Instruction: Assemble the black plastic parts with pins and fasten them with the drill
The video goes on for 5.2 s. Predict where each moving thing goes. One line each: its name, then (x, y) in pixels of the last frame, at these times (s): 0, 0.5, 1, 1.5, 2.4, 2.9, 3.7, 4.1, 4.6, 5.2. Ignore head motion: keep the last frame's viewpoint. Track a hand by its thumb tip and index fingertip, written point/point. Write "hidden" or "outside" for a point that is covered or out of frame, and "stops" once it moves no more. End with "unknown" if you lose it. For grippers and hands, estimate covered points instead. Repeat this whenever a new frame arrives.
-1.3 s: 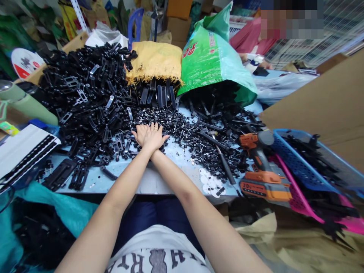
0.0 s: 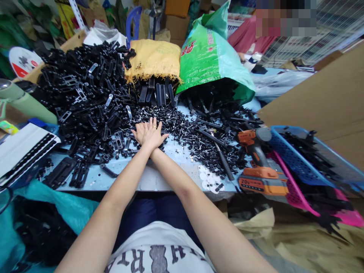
short black plastic lever: (109, 171) (109, 171) (109, 171) (109, 171) (109, 171) (110, 172) (145, 174) (142, 172) (148, 171) (152, 176)
black plastic channel piece: hidden hidden hidden hidden hidden hidden hidden (170, 178) (162, 189) (165, 176)
left hand: (169, 134)/(160, 122) (167, 134)/(160, 122) (146, 140)/(144, 125) (147, 159)/(150, 141) (145, 161)/(149, 146) (111, 166)/(102, 172) (144, 178)/(144, 181) (143, 176)/(142, 171) (149, 173)/(150, 163) (156, 176)/(157, 166)

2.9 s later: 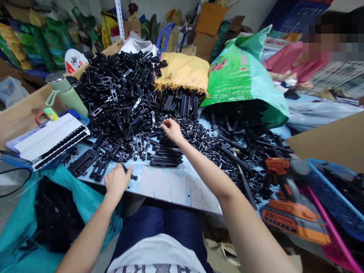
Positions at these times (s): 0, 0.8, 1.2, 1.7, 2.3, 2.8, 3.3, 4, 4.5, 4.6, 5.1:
short black plastic lever: (129, 172) (163, 182) (160, 179) (168, 180) (174, 186) (180, 183) (167, 171) (152, 184) (152, 184) (159, 182) (168, 195)
black plastic channel piece: hidden hidden (187, 192) (178, 201) (185, 189) (184, 185) (176, 189) (173, 187) (173, 189) (179, 186) (180, 187)
long black plastic arm: hidden hidden hidden hidden hidden (247, 167) (235, 154) (192, 198) (193, 198) (199, 196) (198, 199)
left hand: (130, 166)/(121, 170) (162, 186)/(161, 188) (161, 183)/(161, 178) (169, 182)/(170, 172) (178, 187)/(179, 176) (178, 183)/(181, 171) (173, 187)/(186, 185) (184, 203)/(181, 184) (185, 200)/(183, 186) (194, 187)/(193, 175) (194, 158)/(195, 154)
right hand: (162, 125)/(163, 124) (179, 112)/(179, 114) (197, 197)/(193, 187) (179, 187)/(180, 173) (185, 185)/(179, 170) (182, 190)/(183, 170) (225, 157)/(230, 149) (192, 202)/(195, 196) (194, 202)/(198, 195) (197, 200)/(200, 194) (206, 160)/(206, 159)

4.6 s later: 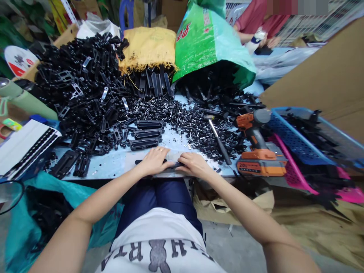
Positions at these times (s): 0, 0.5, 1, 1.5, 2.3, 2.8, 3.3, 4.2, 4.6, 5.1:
short black plastic lever: (139, 162) (150, 171) (147, 170) (148, 172) hidden hidden hidden hidden hidden hidden
black plastic channel piece: (159, 162) (160, 162) (156, 162) (156, 162) (164, 164) (164, 163) (172, 215) (144, 155) stops
black plastic channel piece: hidden hidden hidden hidden hidden hidden hidden hidden (169, 134) (164, 171)
small metal pin: hidden (168, 130) (139, 156) hidden hidden hidden hidden hidden hidden hidden
small metal pin: hidden (182, 131) (173, 147) (168, 161) hidden hidden hidden hidden hidden hidden
left hand: (172, 159)/(171, 149) (168, 133)/(169, 129) (140, 158)/(140, 152) (142, 164)/(146, 160) (168, 172)/(167, 161) (161, 170)/(158, 162) (142, 217)/(167, 199) (128, 108)/(123, 106) (125, 103)/(124, 100) (137, 153)/(141, 144)
right hand: (176, 169)/(180, 164) (183, 133)/(183, 132) (174, 147)/(173, 147) (172, 163)/(167, 160) (172, 171)/(168, 161) (173, 172)/(181, 166) (158, 184)/(148, 171) (145, 96)/(149, 99) (161, 143)/(159, 136) (166, 178)/(163, 167)

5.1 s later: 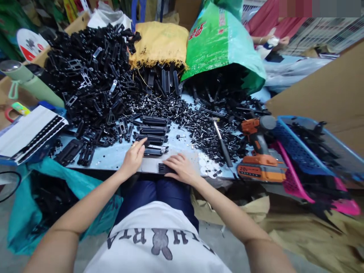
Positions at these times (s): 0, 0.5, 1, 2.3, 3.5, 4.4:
black plastic channel piece: (168, 168) (160, 164) (166, 159) (171, 173) (210, 168) (187, 160)
short black plastic lever: hidden (152, 157) (156, 158) (158, 179) (350, 149) hidden
left hand: (144, 148)/(148, 140) (153, 156)/(157, 148) (156, 162)/(160, 152) (156, 177)/(152, 186) (160, 168)/(161, 160) (144, 136)/(141, 136)
right hand: (170, 176)/(167, 164) (167, 158)/(161, 146) (166, 157)/(159, 146) (166, 185)/(162, 162) (341, 144)/(348, 147) (186, 153)/(183, 146)

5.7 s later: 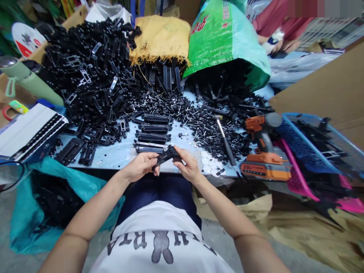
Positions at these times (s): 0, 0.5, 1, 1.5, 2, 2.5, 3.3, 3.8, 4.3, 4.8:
black plastic channel piece: (172, 154) (175, 175) (188, 158) (199, 163) (199, 163) (199, 163) (199, 163) (191, 161) (182, 151) (177, 153)
short black plastic lever: (161, 159) (158, 176) (148, 168) (162, 173) hidden hidden hidden hidden hidden hidden
short black plastic lever: hidden hidden hidden hidden (125, 122) (161, 161) (159, 175) (156, 162) (160, 159) (165, 154)
left hand: (159, 159)/(162, 162) (159, 178)/(150, 185) (142, 171)/(136, 177) (164, 178)/(159, 181) (128, 125)/(119, 126) (166, 165)/(166, 160) (159, 178)/(154, 180) (154, 162)/(153, 157) (164, 164)/(163, 157) (168, 157)/(170, 148)
right hand: (175, 163)/(173, 145) (175, 183)/(169, 168) (179, 161)/(183, 142) (164, 179)/(167, 181) (361, 147)/outside (163, 158)/(162, 159) (162, 177)/(159, 174) (192, 165)/(189, 155) (179, 154)/(179, 145) (175, 160)/(172, 144)

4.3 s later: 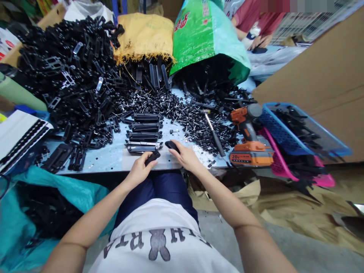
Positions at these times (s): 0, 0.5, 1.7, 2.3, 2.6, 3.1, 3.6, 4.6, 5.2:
black plastic channel piece: (173, 147) (167, 149) (159, 163) (158, 157) (156, 152) (157, 161) (154, 161) (158, 158) (156, 157)
short black plastic lever: (152, 157) (156, 152) (147, 169) (138, 159) (137, 160) (134, 162) (132, 162) (149, 167) (149, 167)
long black plastic arm: hidden hidden hidden (204, 96) (178, 150) (169, 164) (167, 165) (180, 162) (180, 162)
small metal pin: hidden hidden hidden hidden hidden hidden hidden (181, 134) (171, 150)
left hand: (156, 161)/(155, 155) (159, 154)/(160, 146) (145, 161)/(138, 152) (151, 159)/(159, 154) (149, 155)/(156, 149) (157, 161)/(159, 155) (162, 170)/(157, 158) (151, 141)/(153, 139) (143, 156)/(145, 153)
right hand: (171, 150)/(170, 142) (167, 156)/(162, 142) (172, 151)/(171, 146) (205, 103)/(206, 96) (178, 138)/(180, 136) (175, 164)/(175, 159) (171, 168)/(174, 163) (186, 137)/(182, 137) (172, 149)/(174, 149)

